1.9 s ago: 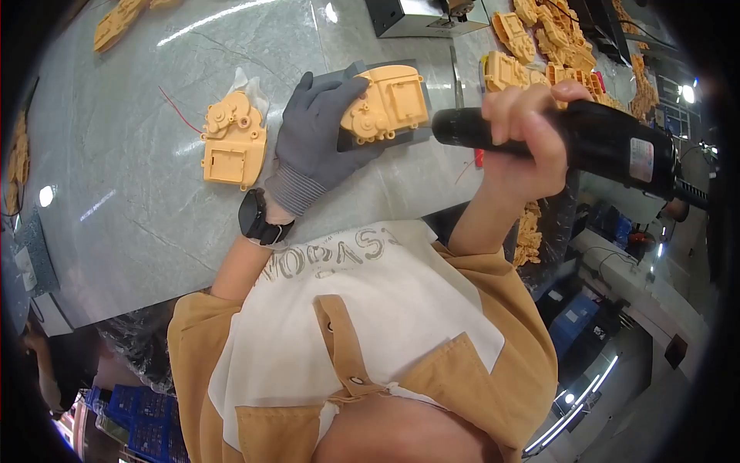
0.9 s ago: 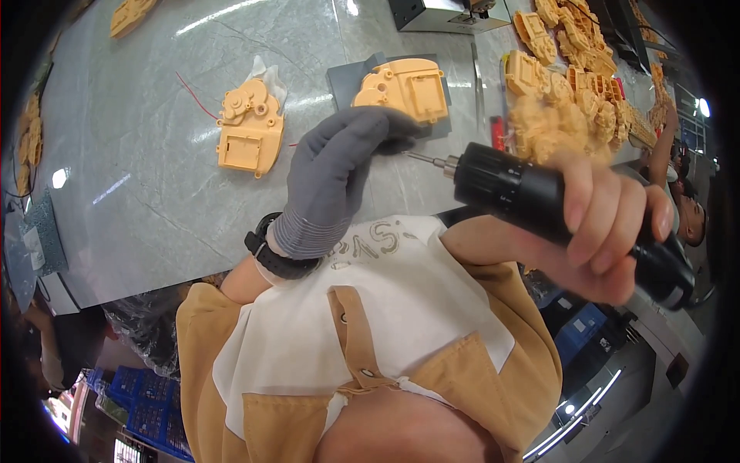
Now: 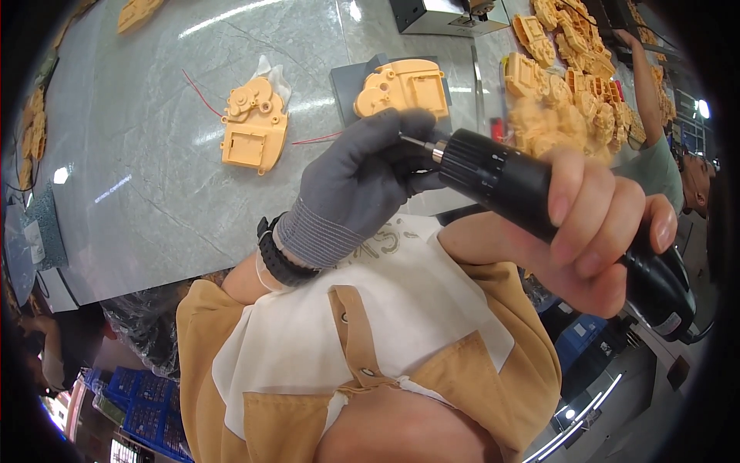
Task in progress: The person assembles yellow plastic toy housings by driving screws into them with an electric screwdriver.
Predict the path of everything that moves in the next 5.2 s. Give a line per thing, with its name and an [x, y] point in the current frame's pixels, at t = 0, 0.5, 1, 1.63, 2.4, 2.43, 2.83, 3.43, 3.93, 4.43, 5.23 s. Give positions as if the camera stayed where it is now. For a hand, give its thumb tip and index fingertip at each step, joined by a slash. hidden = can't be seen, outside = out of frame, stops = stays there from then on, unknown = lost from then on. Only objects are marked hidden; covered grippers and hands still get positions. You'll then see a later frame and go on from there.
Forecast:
black electric screwdriver: [561, 211] [564, 205] [577, 198] [571, 134] [628, 93] [631, 75] [596, 56] [530, 140] [505, 126] [537, 134] [558, 78]
left hand: [381, 112]/[427, 114] [385, 124]/[422, 112] [401, 137]/[428, 117] [388, 138]/[386, 75] [389, 141]/[387, 82] [389, 145]/[387, 85] [388, 137]/[378, 74] [397, 139]/[386, 71] [393, 139]/[386, 73] [391, 136]/[380, 75] [397, 133]/[375, 60]
right hand: [616, 295]/[662, 252] [613, 285]/[663, 236] [625, 258]/[669, 217] [541, 115]/[570, 72] [586, 60]/[606, 44] [596, 30]/[611, 21] [558, 26]/[584, 1] [484, 131]/[539, 75] [447, 121]/[505, 72] [498, 117]/[535, 67] [510, 59]/outside

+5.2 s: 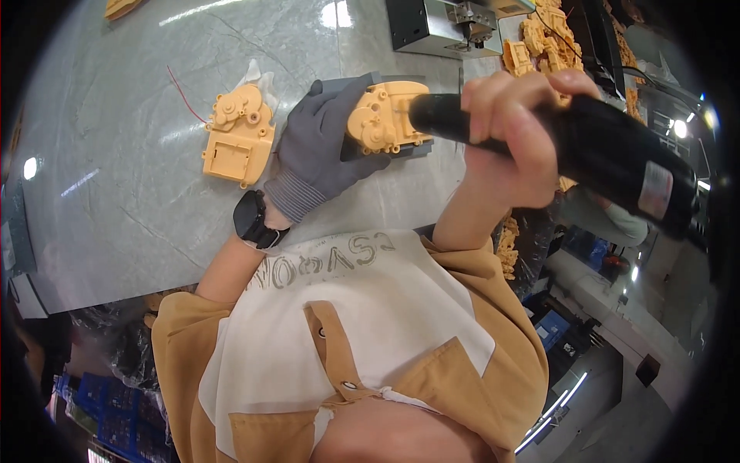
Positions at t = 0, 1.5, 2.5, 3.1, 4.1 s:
black electric screwdriver: [561, 141] [529, 77] [547, 177] [532, 178] [542, 193]
yellow plastic toy housing: [239, 134] [239, 134] [239, 134] [268, 135] [400, 134]
left hand: [383, 154]/[372, 81] [395, 125]/[367, 74] [117, 286]/[84, 289] [253, 158]/[237, 118] [354, 158]/[386, 96]
right hand: [523, 118]/[572, 66] [542, 81]/[542, 77] [570, 179]/[584, 153] [549, 171]/[564, 143] [555, 185]/[570, 163]

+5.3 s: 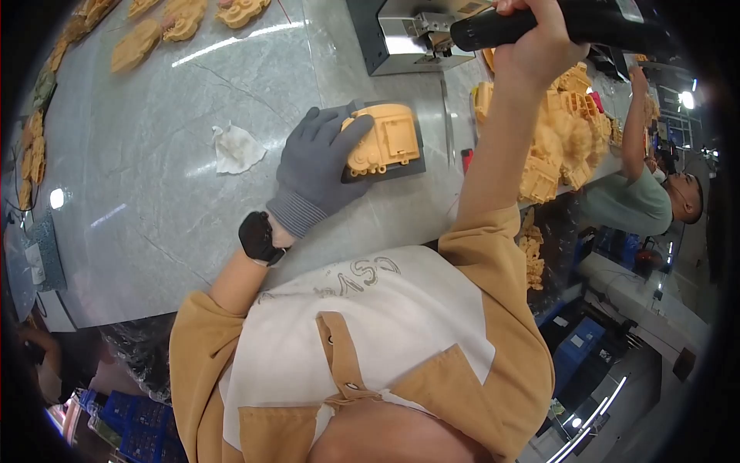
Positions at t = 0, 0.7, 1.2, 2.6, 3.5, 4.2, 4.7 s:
black electric screwdriver: [561, 21] [572, 82] [550, 38] [546, 21] [524, 169] [491, 156] [502, 179]
yellow plastic toy housing: [382, 139] [365, 142] [373, 139] [374, 142] [377, 145] [374, 145] [365, 142]
small white cloth: [237, 149] [210, 123] [224, 114] stops
left hand: [368, 178]/[372, 124] [308, 168]/[273, 91] [372, 177]/[369, 105] [367, 174]/[364, 107] [364, 177]/[366, 118] [361, 178]/[366, 116] [376, 186]/[367, 133]
right hand: outside [545, 48]/[575, 40] [526, 5]/[551, 4] outside [484, 150]/[515, 100] [465, 142]/[501, 98] [523, 183]/[545, 123]

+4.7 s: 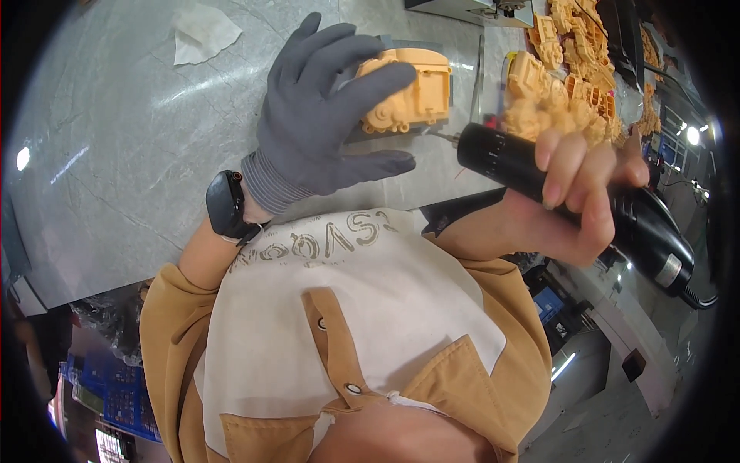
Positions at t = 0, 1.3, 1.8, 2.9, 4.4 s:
black electric screwdriver: [578, 194] [573, 234] [574, 228] [587, 201] [614, 183]
left hand: [402, 144]/[410, 79] [399, 169]/[411, 152] [407, 174]/[409, 157] [380, 136]/[393, 64] [379, 130]/[384, 63]
right hand: [597, 207]/[640, 163] [598, 263]/[644, 232] [611, 267]/[648, 235] [588, 190]/[635, 151] [599, 153]/[650, 125]

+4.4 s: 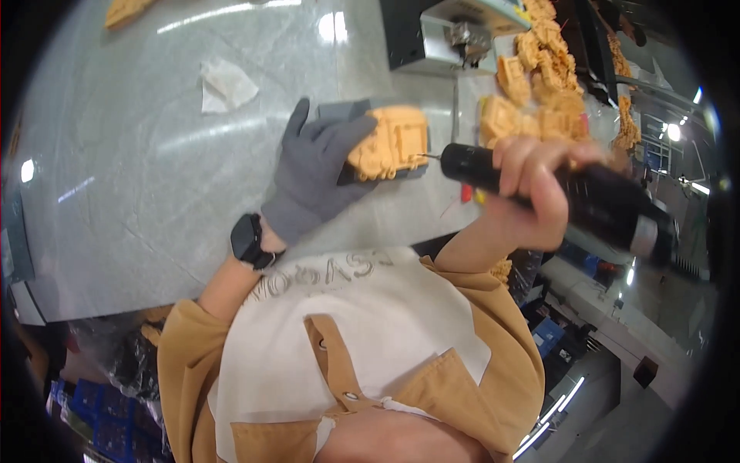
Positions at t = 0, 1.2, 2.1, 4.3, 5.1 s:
black electric screwdriver: [561, 194] [532, 181] [566, 82] [543, 189] [530, 210]
right hand: [544, 174]/[587, 141] [507, 183]/[541, 133] [546, 69]/[570, 49] [556, 184]/[571, 154] [540, 205]/[555, 173]

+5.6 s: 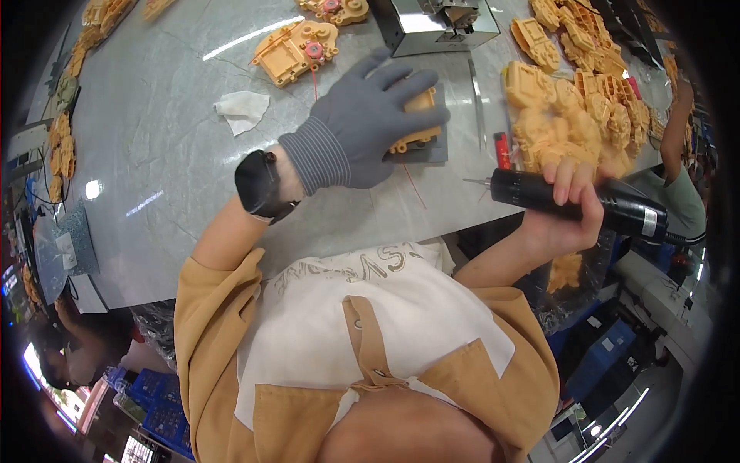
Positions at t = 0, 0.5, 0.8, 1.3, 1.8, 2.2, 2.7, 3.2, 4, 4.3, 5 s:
black electric screwdriver: [576, 201] [610, 133] [593, 11] [576, 98] [522, 135] [501, 134] outside [455, 170] [448, 138] [420, 145] [426, 180]
yellow plastic toy housing: [414, 118] [407, 125] [399, 131] [382, 126] [383, 126] [376, 124] [384, 125] stops
left hand: [386, 145]/[447, 114] [393, 159]/[431, 104] [397, 163]/[410, 96] [389, 164]/[369, 98] [368, 151]/[370, 106] [361, 144]/[363, 99] [368, 160]/[363, 106] [376, 166]/[372, 103] [385, 164]/[375, 101] stops
right hand: [592, 195]/[609, 160] [619, 114]/[635, 90] outside [532, 58]/[564, 20] [478, 115]/[525, 64] [434, 122]/[472, 71] outside [407, 172]/[469, 87] [416, 149]/[453, 44] [403, 157]/[431, 74] [367, 181]/[407, 102]

